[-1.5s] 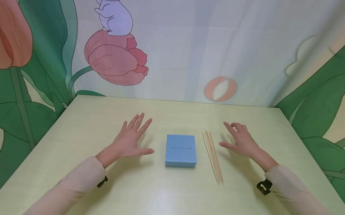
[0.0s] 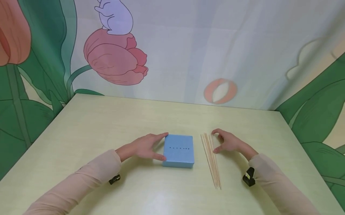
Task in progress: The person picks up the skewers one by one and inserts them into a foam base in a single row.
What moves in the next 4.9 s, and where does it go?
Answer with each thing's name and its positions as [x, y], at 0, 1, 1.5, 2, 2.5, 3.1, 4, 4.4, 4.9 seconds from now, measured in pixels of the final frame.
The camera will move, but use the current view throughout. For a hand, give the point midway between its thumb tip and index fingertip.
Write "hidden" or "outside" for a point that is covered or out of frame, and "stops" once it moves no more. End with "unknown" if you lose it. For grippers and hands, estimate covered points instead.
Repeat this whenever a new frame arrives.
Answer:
thin wooden skewer: [215, 161] [220, 155] [218, 147] [213, 137] [203, 131] [186, 128] [174, 127] [172, 132] [173, 131]
right hand: [209, 139] [216, 129] [216, 122] [211, 125] [204, 120] [187, 118] [174, 121] [172, 127] [176, 126]

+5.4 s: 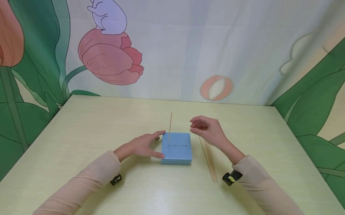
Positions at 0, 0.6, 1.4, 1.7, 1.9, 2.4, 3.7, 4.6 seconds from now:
thin wooden skewer: hidden hidden [212, 158] [213, 158] [213, 158] [214, 158] [216, 147] [208, 133]
right hand: [189, 125] [198, 131] [204, 138] [204, 138] [204, 138] [205, 138] [210, 127] [205, 126]

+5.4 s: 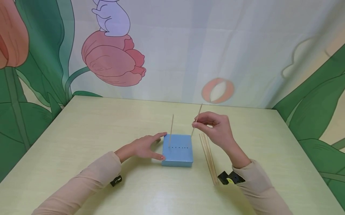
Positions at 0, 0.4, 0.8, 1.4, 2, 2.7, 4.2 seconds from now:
thin wooden skewer: [194, 128] [187, 129] [179, 130] [177, 130] stops
right hand: [193, 122] [185, 124] [179, 126] [175, 127] [173, 130] [182, 130] [204, 137]

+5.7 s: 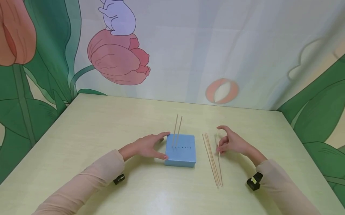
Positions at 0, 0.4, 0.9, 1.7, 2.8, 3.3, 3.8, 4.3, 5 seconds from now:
thin wooden skewer: [219, 158] [220, 153] [220, 142] [205, 128] [185, 128] [184, 127] [182, 131] stops
right hand: [213, 136] [215, 130] [215, 127] [202, 123] [183, 125] [181, 126] [179, 130] [179, 131] [196, 131]

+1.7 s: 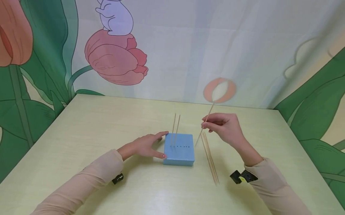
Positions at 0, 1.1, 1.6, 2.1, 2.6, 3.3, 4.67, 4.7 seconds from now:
thin wooden skewer: [203, 127] [184, 127] [182, 126] [180, 130] stops
right hand: [200, 122] [181, 124] [179, 125] [177, 129] [177, 131] [194, 130] [203, 137] [203, 137]

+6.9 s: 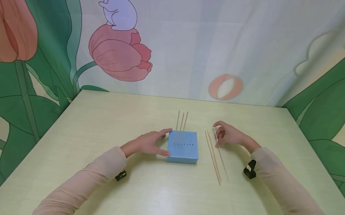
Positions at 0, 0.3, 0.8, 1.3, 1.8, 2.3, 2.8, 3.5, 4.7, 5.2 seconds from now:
thin wooden skewer: [220, 154] [222, 153] [221, 145] [217, 137] [210, 130] [203, 123] [196, 123] [190, 126] stops
right hand: [211, 133] [213, 129] [215, 121] [214, 121] [210, 116] [202, 116] [194, 118] [187, 122] [204, 127] [207, 135]

